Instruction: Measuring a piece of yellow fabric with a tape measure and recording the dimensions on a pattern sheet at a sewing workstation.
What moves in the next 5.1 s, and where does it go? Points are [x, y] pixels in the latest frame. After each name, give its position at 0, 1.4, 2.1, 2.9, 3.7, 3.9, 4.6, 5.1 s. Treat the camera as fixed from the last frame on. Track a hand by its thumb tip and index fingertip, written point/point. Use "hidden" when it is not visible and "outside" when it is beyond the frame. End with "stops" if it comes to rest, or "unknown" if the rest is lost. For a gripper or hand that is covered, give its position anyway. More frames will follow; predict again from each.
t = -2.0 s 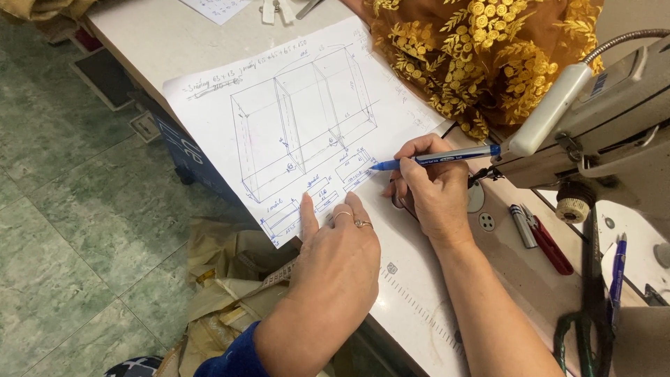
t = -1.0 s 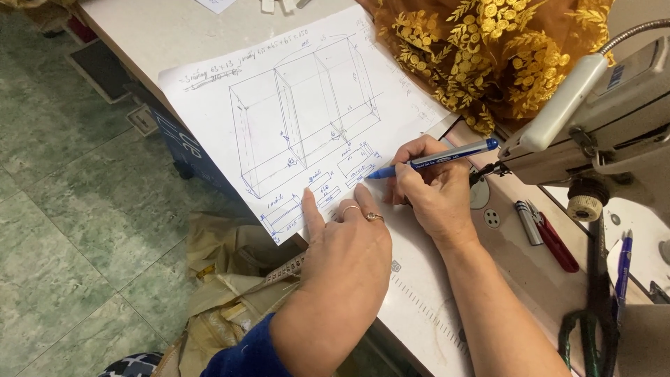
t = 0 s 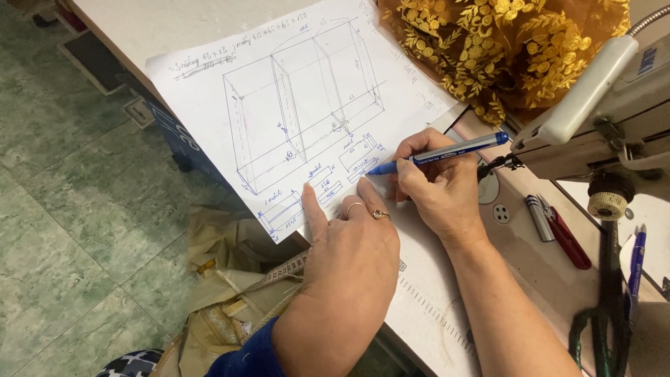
left hand: [371, 239]/[357, 178] [369, 237]/[362, 179] [368, 234]/[361, 178] [368, 240]/[360, 179] [363, 245]/[362, 190] [365, 238]/[359, 179] [367, 241]/[361, 182] [364, 244]/[366, 198]

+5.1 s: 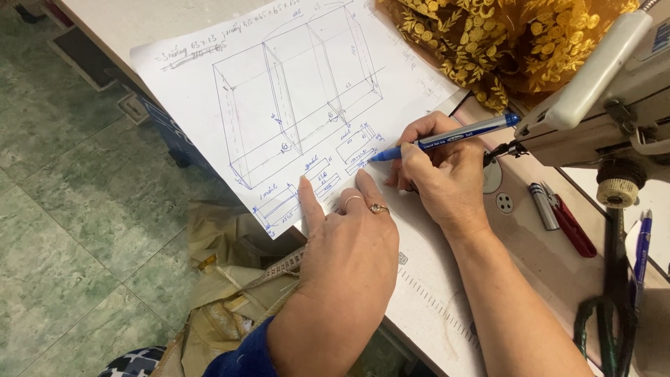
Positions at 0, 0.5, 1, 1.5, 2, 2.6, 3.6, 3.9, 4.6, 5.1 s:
blue and silver marker pen: [444, 138] [446, 138] [447, 137] [439, 182] [455, 324] stops
long pale yellow fabric piece: [232, 286] [232, 286] [232, 286] [232, 286] outside outside outside outside [68, 251] outside
yellow and white tape measure: [283, 265] [283, 265] [283, 265] [236, 298] [153, 359] outside hidden hidden outside outside
left hand: [362, 237]/[363, 190] [367, 233]/[358, 172] [371, 232]/[363, 171] [290, 313]/[358, 267] outside unknown
right hand: [408, 150]/[402, 151] [409, 150]/[405, 150] [411, 125]/[405, 114] [462, 204]/[426, 155] outside unknown

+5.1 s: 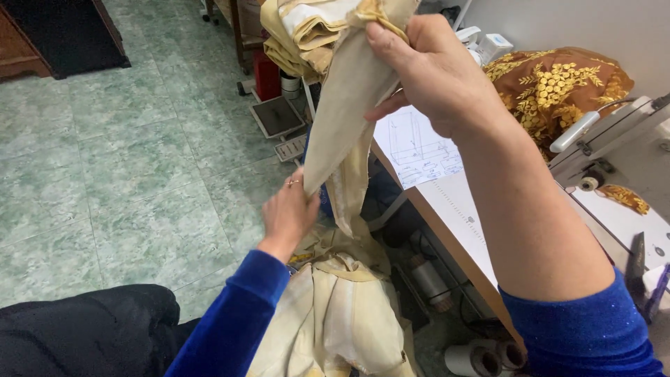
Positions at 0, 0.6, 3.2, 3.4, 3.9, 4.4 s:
long pale yellow fabric piece: [343, 120] [322, 89] [188, 82] [219, 142] [250, 120] [304, 149]
yellow and white tape measure: [301, 257] [270, 244] [136, 49] [123, 58] [176, 124] [254, 158]
left hand: [315, 193]/[304, 167] [262, 174]/[263, 170] outside outside [206, 8]/[215, 2] [297, 66]/[300, 61]
right hand: [367, 27]/[351, 49] outside/[364, 14] [574, 27]/[567, 8] [458, 94]/[447, 80] [372, 258]/[381, 264] [338, 130]/[323, 110]

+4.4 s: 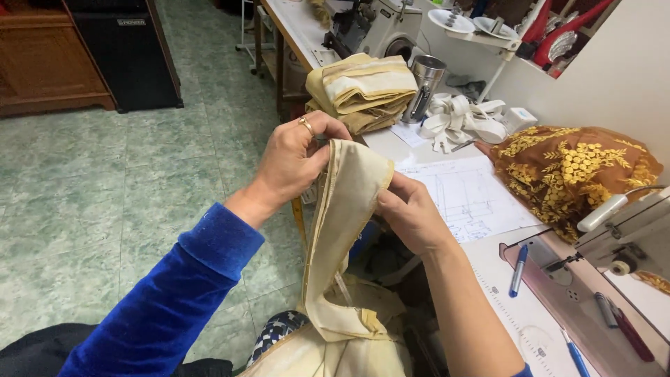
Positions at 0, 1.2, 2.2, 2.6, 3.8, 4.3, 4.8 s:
long pale yellow fabric piece: [343, 209] [359, 199] [386, 184] [390, 196] [425, 171] [425, 175] [457, 192]
yellow and white tape measure: [299, 215] hidden [247, 307] stops
left hand: [345, 139]/[348, 136] [332, 201]/[319, 185] [342, 221]/[341, 231] [328, 199]/[327, 212] [306, 245]/[309, 237] [378, 298]/[358, 278] [363, 246]/[346, 214]
right hand: [374, 194]/[361, 173] [394, 150]/[379, 157] [464, 151]/[433, 148] [442, 180]/[411, 168] unknown

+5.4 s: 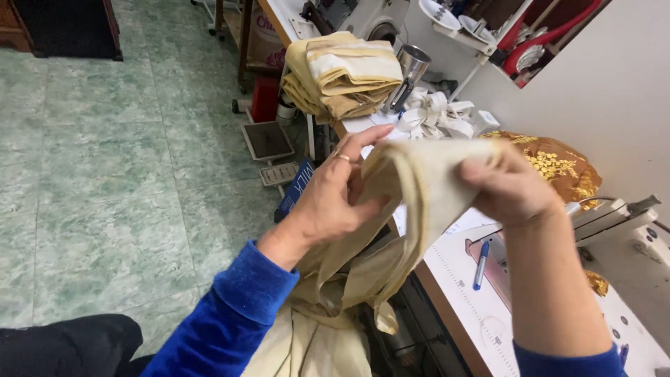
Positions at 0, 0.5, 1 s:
long pale yellow fabric piece: [408, 199] [379, 213] [413, 176]
left hand: [393, 199]/[390, 133] [358, 146]/[369, 144] [357, 217]/[350, 207]
right hand: [462, 171]/[436, 164] [395, 252]/[372, 223] [487, 142]/[469, 115]

